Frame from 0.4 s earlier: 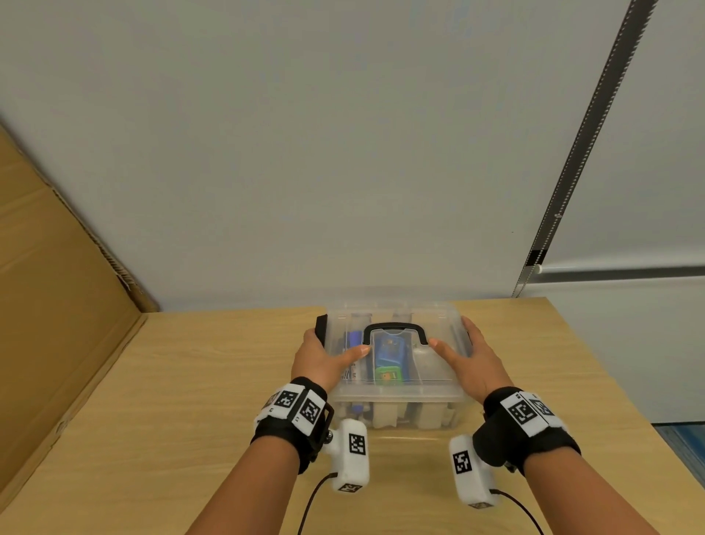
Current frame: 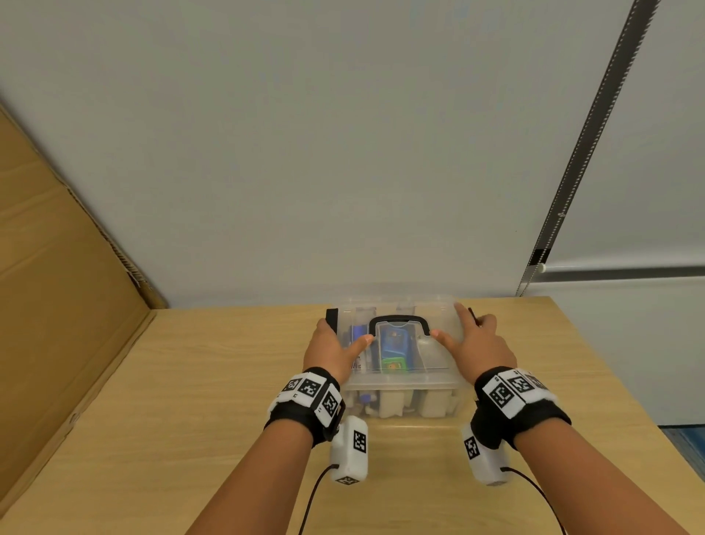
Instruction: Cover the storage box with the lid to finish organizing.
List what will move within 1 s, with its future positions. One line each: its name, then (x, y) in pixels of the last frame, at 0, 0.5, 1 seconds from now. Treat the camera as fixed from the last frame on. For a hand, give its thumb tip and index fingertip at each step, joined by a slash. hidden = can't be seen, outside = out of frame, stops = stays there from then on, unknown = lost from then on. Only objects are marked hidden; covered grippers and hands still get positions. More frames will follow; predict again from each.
left hand: (369, 335)/(333, 323) (372, 326)/(328, 307) (370, 325)/(331, 310)
right hand: (436, 328)/(463, 302) (419, 326)/(461, 298) (439, 326)/(466, 304)

